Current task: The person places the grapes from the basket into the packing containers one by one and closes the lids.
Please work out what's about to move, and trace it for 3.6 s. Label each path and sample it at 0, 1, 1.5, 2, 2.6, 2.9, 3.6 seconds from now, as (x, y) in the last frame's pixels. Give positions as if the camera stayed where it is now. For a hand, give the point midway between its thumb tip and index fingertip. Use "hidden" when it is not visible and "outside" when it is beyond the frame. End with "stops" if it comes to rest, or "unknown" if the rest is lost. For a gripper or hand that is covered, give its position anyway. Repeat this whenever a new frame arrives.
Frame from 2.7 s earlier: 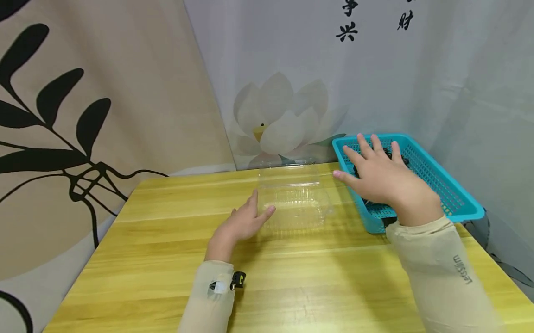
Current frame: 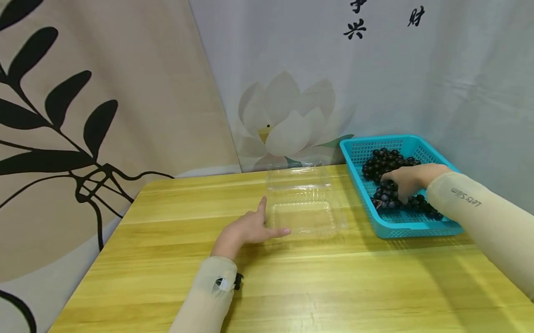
glossy black grape bunch: (386, 163) (383, 168) (381, 168) (382, 168) (402, 159) (404, 149) (412, 131)
right hand: (385, 189) (386, 162) (383, 166) (378, 169) (387, 150) (391, 138) (397, 119)

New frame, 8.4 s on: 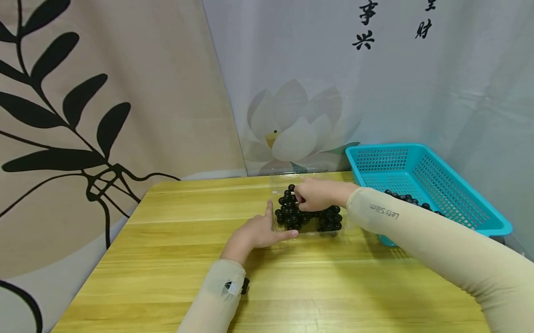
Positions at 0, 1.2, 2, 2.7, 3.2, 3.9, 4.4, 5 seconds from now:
right hand: (297, 207) (304, 193) (318, 206) (296, 197) (287, 221) (278, 211) (275, 190) (276, 191)

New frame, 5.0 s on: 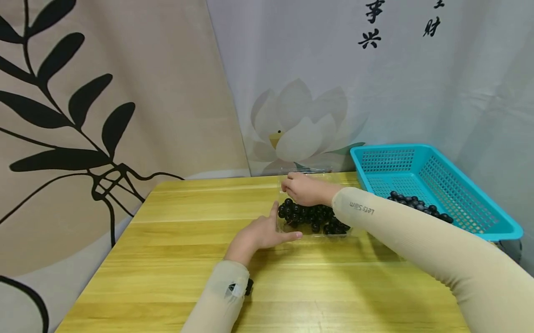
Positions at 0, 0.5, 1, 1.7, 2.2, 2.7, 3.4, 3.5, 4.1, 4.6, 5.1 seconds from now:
right hand: (280, 192) (281, 216) (279, 199) (274, 205) (274, 208) (273, 206) (280, 194) (284, 189) (325, 179) (358, 175) (375, 182)

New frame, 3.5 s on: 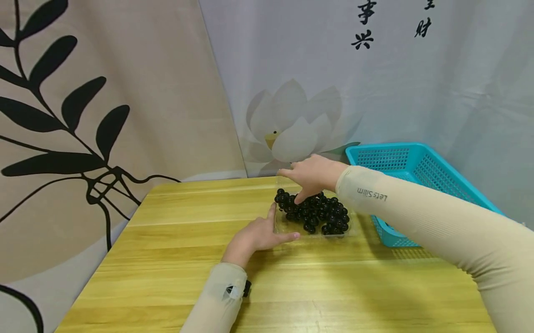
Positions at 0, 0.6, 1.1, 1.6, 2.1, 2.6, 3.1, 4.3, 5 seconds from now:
right hand: (280, 189) (320, 179) (354, 175) (370, 181) (379, 188) (384, 197) (381, 207) unknown

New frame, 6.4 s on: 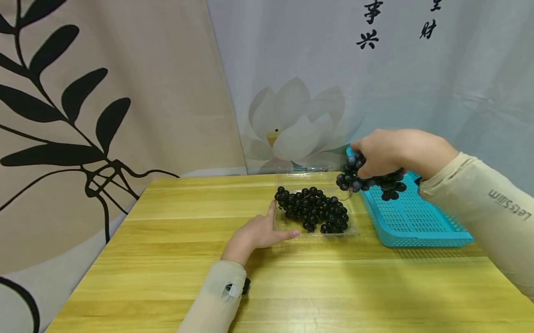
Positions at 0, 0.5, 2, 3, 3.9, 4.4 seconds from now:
blue-purple grape bunch: (370, 178) (343, 191) (306, 220) (302, 223) (303, 223) (297, 230)
clear plastic clamshell container: (312, 206) (312, 207) (311, 207) (311, 208) (309, 210) (302, 215)
left hand: (281, 215) (282, 214) (281, 215) (282, 215) (280, 218) (270, 225)
right hand: (349, 162) (325, 175) (291, 212) (288, 218) (299, 215) (318, 201)

